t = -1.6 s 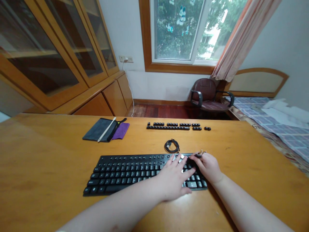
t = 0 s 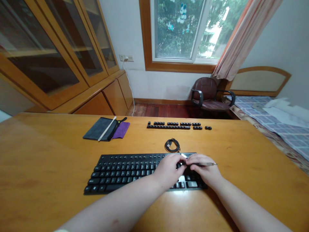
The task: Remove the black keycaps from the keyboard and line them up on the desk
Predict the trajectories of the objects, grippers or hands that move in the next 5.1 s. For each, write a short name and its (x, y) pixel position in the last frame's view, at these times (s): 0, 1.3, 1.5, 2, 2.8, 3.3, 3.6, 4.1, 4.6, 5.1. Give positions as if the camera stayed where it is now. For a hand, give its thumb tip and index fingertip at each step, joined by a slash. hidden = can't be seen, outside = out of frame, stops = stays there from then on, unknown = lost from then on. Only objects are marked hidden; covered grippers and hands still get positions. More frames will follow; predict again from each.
thin metal prying tool: (206, 164) (206, 160) (206, 161) (202, 158) (212, 139) (214, 139) (218, 133) (222, 126) (226, 125) (223, 126)
black keycap: hidden (184, 161) (185, 162) (196, 153) (208, 143) (210, 140) (213, 135) (217, 130) stops
left hand: (185, 167)/(188, 162) (184, 162)/(187, 158) (184, 163)/(187, 159) (183, 163)/(186, 156) (183, 163)/(186, 157) stops
right hand: (190, 168)/(186, 165) (193, 161)/(189, 163) (194, 162)/(190, 165) (196, 158)/(192, 157) (208, 144)/(211, 144) (210, 141)/(210, 141) (211, 137)/(214, 135) (217, 130)/(219, 129) (218, 129)/(221, 132) (218, 129)/(219, 132)

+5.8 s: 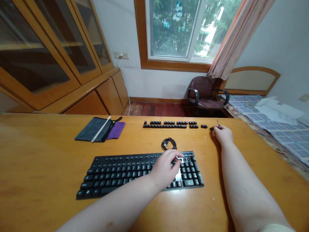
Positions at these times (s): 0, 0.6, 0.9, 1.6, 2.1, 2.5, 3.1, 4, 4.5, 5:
thin metal prying tool: (219, 124) (215, 124) (214, 124) (212, 124) (206, 127) (209, 125) stops
right hand: (214, 129)/(214, 128) (211, 130)/(211, 128) (212, 129)/(211, 127) (210, 128)/(210, 125) (207, 128)/(203, 126) (206, 128)/(205, 125) (205, 129)/(205, 126) (206, 129)/(204, 126) (209, 128)/(209, 126) (210, 128)/(209, 125)

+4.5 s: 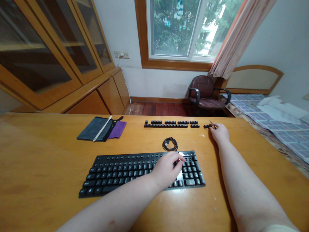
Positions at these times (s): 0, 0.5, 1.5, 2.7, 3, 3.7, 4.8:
right hand: (210, 127)/(210, 125) (212, 127)/(211, 125) (213, 126)/(215, 126) (214, 129)/(212, 126) (214, 129)/(213, 126) (217, 129)/(216, 127) (213, 127)/(213, 127)

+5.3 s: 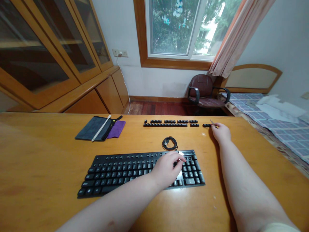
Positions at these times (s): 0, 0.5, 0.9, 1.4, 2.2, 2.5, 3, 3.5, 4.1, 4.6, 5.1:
right hand: (212, 126)/(212, 126) (211, 127)/(210, 125) (211, 127)/(211, 124) (211, 127)/(211, 125) (211, 126)/(210, 125) (209, 126)/(208, 125) (208, 126)/(207, 125) (209, 126)/(208, 125) (212, 127)/(211, 125) (210, 126)/(209, 125) (205, 127)/(205, 126)

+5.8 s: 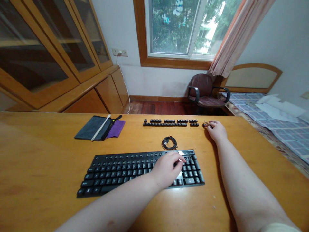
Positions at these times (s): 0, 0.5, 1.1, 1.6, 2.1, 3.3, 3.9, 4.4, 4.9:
thin metal prying tool: (208, 124) (208, 124) (208, 123) (211, 123) hidden (197, 147) (195, 148) (205, 160) (209, 155)
left hand: (181, 162)/(186, 163) (181, 162)/(186, 164) (181, 162)/(186, 164) (181, 162)/(186, 164) (181, 163)/(187, 164) (191, 185)/(194, 167) stops

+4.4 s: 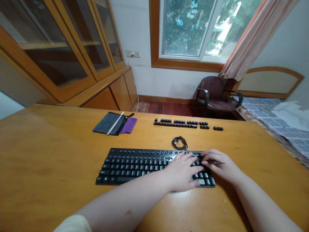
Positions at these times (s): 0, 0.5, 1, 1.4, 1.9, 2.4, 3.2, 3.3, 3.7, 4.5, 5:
thin metal prying tool: (216, 162) (220, 159) (221, 160) (250, 157) (224, 163) (222, 165) (225, 170) (222, 170) (212, 169) stops
black keycap: hidden (205, 160) (205, 160) (218, 157) (199, 166) (197, 162) (195, 160) (195, 160) (197, 163) (197, 163) (199, 164)
left hand: (202, 186)/(204, 169) (202, 187)/(204, 169) (203, 189)/(205, 171) (204, 190)/(206, 172) (198, 172)/(201, 163) (197, 168)/(199, 160) (194, 160)/(197, 156) (193, 160)/(197, 155) (194, 163)/(199, 155) (194, 165)/(199, 157) (198, 169)/(201, 157)
right hand: (205, 163)/(203, 163) (205, 158)/(207, 162) (207, 157)/(212, 165) (223, 151)/(226, 162) (208, 164)/(204, 167) (205, 165)/(200, 163) (205, 171)/(199, 166) (205, 171)/(199, 167) (202, 169)/(197, 161) (199, 169)/(197, 162) (199, 168)/(199, 163)

